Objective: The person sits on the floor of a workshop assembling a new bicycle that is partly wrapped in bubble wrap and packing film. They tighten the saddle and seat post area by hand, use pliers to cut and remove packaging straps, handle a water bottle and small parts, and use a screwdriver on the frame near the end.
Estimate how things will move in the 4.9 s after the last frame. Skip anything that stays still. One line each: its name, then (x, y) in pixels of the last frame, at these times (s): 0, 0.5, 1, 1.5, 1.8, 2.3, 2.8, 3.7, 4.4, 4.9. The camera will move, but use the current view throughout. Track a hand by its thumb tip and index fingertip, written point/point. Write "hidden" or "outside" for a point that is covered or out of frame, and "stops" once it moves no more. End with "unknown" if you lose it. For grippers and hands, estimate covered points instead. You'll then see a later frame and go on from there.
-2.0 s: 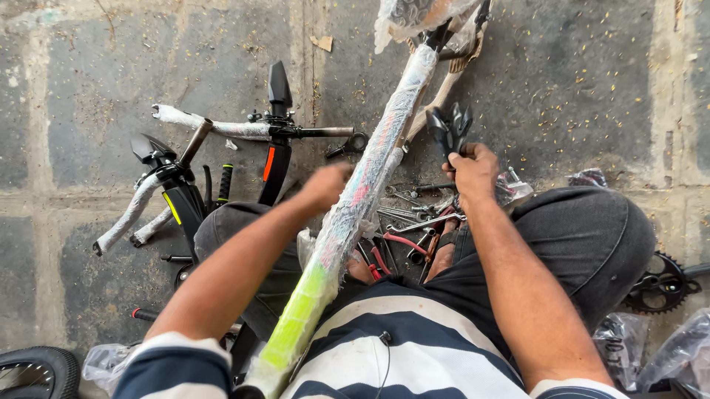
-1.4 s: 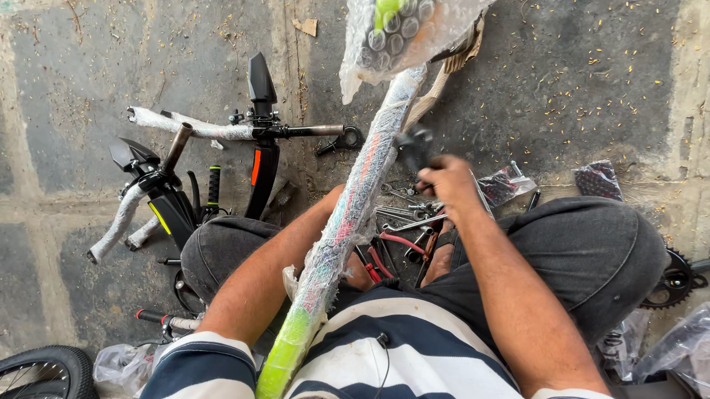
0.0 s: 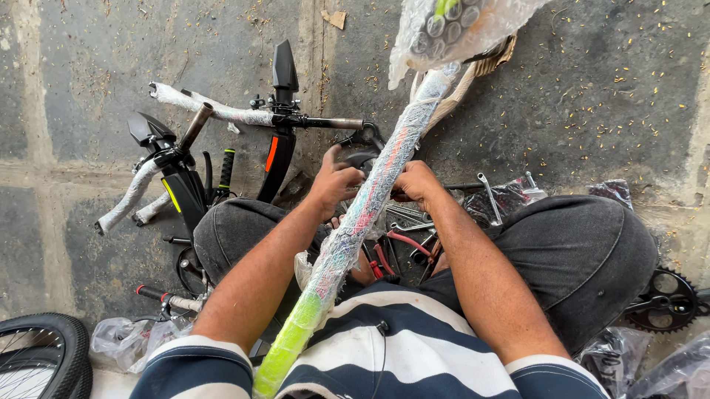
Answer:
brown-handled screwdriver: hidden hidden hidden hidden hidden hidden hidden (447, 173) (431, 140) (430, 136)
left hand: (359, 174)/(338, 149) (378, 171)/(360, 153) (373, 173)/(354, 158) (377, 171)/(356, 157) (380, 174)/(360, 157) (375, 174)/(358, 159) (380, 175)/(358, 160) (377, 172)/(359, 153) stops
right hand: (380, 179)/(380, 179) (380, 179)/(379, 178) (377, 182)/(393, 177) (374, 182)/(389, 180) (447, 174)/(454, 170) (418, 238)/(427, 234) (425, 255)/(427, 244) (451, 167)/(451, 150) (441, 124)/(451, 94) (429, 122)/(446, 95)

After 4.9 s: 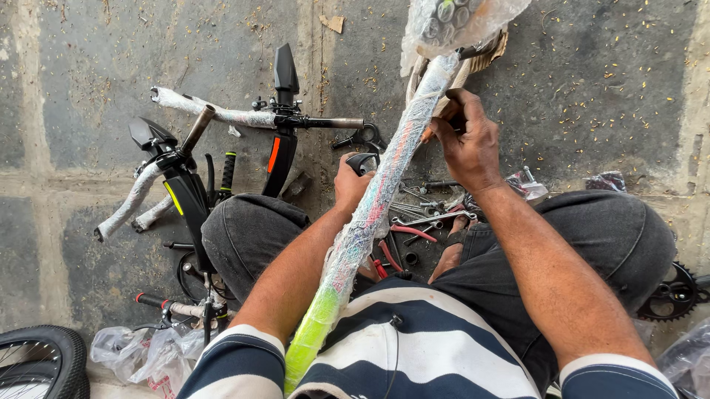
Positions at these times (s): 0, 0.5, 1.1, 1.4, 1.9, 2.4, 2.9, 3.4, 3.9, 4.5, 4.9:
black bottle cage: (363, 163) (361, 162) (359, 164) (359, 164) (359, 164) (357, 164) (357, 163) (356, 162) (350, 158) (335, 179) (329, 180)
brown-handled screwdriver: (430, 132) (429, 130) (434, 121) (437, 121) (433, 127) (431, 127) (428, 134) (425, 143) (457, 130) (647, 307) (601, 313)
left hand: (375, 173)/(355, 156) (374, 173)/(355, 155) (374, 174)/(355, 157) (373, 173)/(354, 157) (373, 173)/(354, 158) (375, 171)/(356, 157) (378, 170)/(355, 157) (378, 168)/(355, 156) (371, 164)/(359, 162) (342, 184)/(322, 177) (338, 193)/(305, 174)
right hand: (430, 118)/(446, 93) (429, 121)/(443, 89) (430, 125)/(448, 84) (424, 127)/(446, 85) (421, 128)/(443, 81) (425, 129)/(445, 81) (423, 130)/(444, 80) (423, 127)/(439, 82) (438, 114)/(478, 67) (584, 287)/(592, 288) (492, 294)/(500, 293)

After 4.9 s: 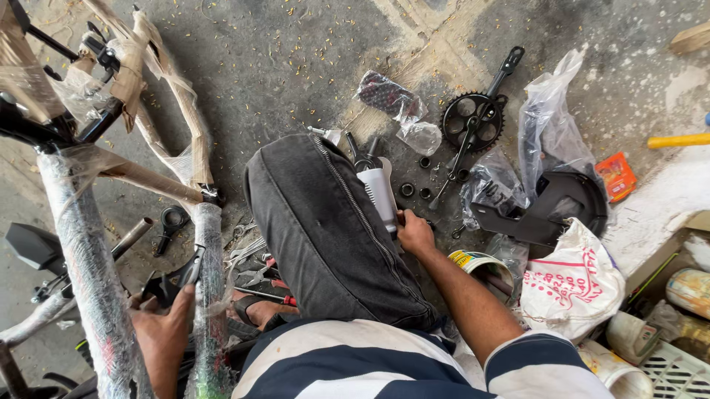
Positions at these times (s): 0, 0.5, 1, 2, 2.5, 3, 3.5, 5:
plastic-wrapped bicycle frame: (98, 277) (98, 277) (98, 277) (98, 277) (98, 277) (98, 277) (105, 289) (137, 315)
black bottle cage: (175, 283) (176, 286) (181, 285) (173, 291) (174, 292) (173, 289) (171, 246) (171, 246)
brown-handled screwdriver: (443, 181) (422, 218) (403, 251) (403, 251) (403, 251) hidden hidden hidden
white plastic water bottle: (378, 195) (374, 196) (428, 154) (410, 170) (413, 165) (395, 142) stops
left hand: (189, 287)/(151, 298) (202, 286)/(150, 277) (211, 295)/(141, 283) (208, 294)/(138, 283) (210, 293)/(140, 281) (202, 297)/(125, 281) (166, 337)/(93, 286) (69, 281)/(76, 248)
right hand: (397, 224)/(404, 217) (372, 206)/(400, 176) (417, 171)/(449, 142) (378, 212)/(385, 207) (418, 193)/(438, 162) (417, 185)/(433, 162) (402, 234)/(407, 212) unknown

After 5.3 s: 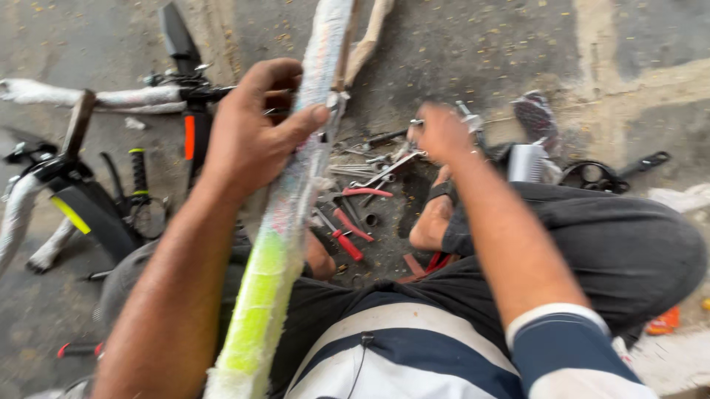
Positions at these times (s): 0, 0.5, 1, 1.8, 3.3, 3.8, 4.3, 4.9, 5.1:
plastic-wrapped bicycle frame: (300, 161) (298, 170) (296, 182) (297, 174) (293, 161) stops
red-handled screwdriver: (341, 238) (341, 238) (347, 231) (358, 219) (357, 213) stops
left hand: (326, 113)/(301, 68) (338, 115)/(309, 67) (340, 113)/(313, 74) (328, 107)/(305, 62) (346, 229)/(333, 220) (341, 235)/(337, 232) (512, 202)/(502, 194) (519, 115)/(523, 110) (462, 28)/(457, 5)
right hand: (412, 131)/(425, 114) (360, 237)/(355, 231) (376, 228)/(365, 219) (374, 215)/(364, 196) (487, 260)/(489, 258) (503, 262)/(504, 261) (651, 244)/(676, 228) (502, 322)/(498, 314) (499, 317)/(499, 312)

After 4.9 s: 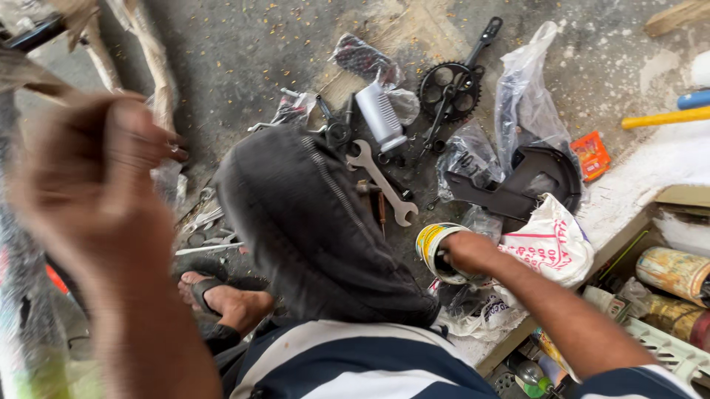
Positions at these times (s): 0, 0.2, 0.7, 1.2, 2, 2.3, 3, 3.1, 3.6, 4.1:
plastic-wrapped bicycle frame: (22, 266) (22, 266) (22, 266) (5, 215) (7, 222) (4, 220) (7, 247) (19, 269) (35, 258) (35, 258)
black bottle cage: (126, 189) (126, 189) (126, 189) (126, 189) (126, 189) (126, 189) hidden hidden hidden (140, 193)
white plastic water bottle: (379, 115) (379, 115) (378, 120) (377, 130) (348, 211) (348, 211) hidden hidden hidden hidden
left hand: (149, 126)/(148, 120) (86, 66)/(66, 48) (50, 178)/outside (50, 228)/outside (50, 223)/(15, 218) (50, 225)/(13, 221) (31, 208)/(5, 197) (2, 195)/(19, 188) (104, 204)/(81, 176) (134, 212)/(127, 197)
right hand: (446, 254)/(442, 248) (447, 249)/(447, 243) (387, 170)/(398, 145) (376, 167)/(395, 132) (367, 178)/(376, 160) (399, 179)/(407, 170) (361, 162)/(372, 159) (358, 164)/(367, 161) (346, 169)/(350, 164) (186, 116)/(175, 103)

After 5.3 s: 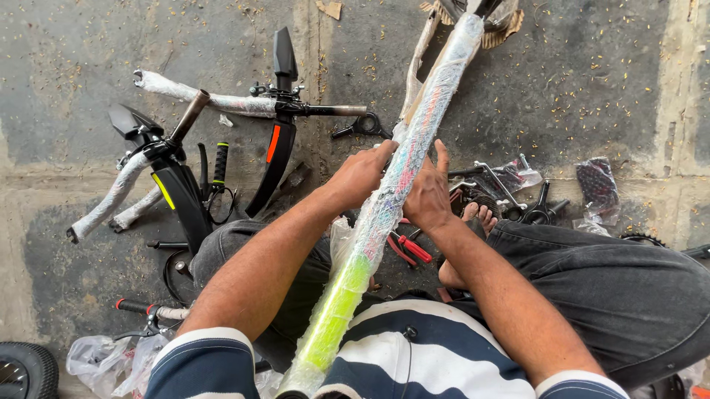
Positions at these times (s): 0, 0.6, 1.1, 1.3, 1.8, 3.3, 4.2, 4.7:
plastic-wrapped bicycle frame: (397, 183) (395, 185) (392, 189) (391, 189) (391, 192) (380, 190) stops
black bottle cage: hidden hidden (385, 152) (384, 151) (383, 152) hidden (372, 172) (371, 169)
red-handled screwdriver: (407, 243) (407, 243) (407, 243) (407, 243) (407, 243) hidden (431, 215) (654, 198)
left hand: (390, 178)/(394, 146) (387, 175)/(394, 143) (386, 171)/(392, 143) (387, 170)/(393, 143) (380, 169)/(390, 143) (380, 179)/(376, 161) stops
right hand: (383, 182)/(393, 159) (381, 188)/(391, 165) (397, 193)/(396, 185) (399, 193)/(394, 180) (395, 193)/(390, 183) (401, 217)/(396, 207) (454, 228)/(445, 209) (612, 216)/(664, 172)

